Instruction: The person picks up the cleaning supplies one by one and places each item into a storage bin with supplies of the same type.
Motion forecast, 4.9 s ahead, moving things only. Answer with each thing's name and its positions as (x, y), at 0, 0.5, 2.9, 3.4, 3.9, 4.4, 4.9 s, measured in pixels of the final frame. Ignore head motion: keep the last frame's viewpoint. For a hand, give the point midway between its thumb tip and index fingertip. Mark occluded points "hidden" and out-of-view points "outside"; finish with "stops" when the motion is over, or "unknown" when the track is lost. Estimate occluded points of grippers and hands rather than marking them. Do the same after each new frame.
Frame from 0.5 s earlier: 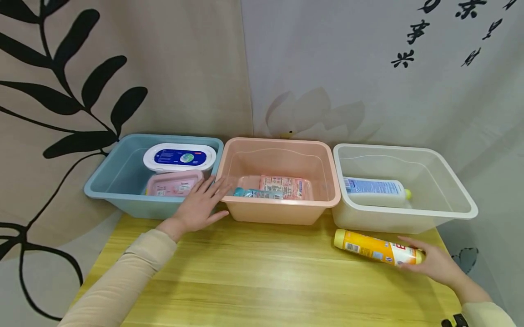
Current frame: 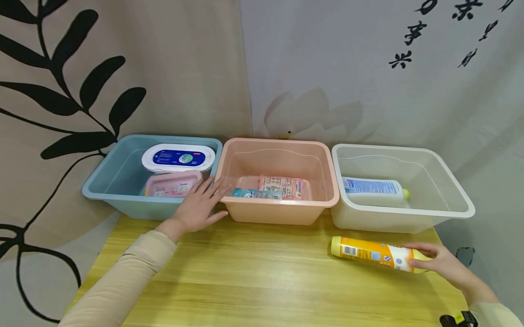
yellow cleaner bottle: (378, 253) (387, 253) (407, 185) (391, 183) (380, 182) (376, 178) (382, 178)
right hand: (399, 253) (414, 254) (439, 193) (416, 182) (400, 177) (394, 174) (414, 170)

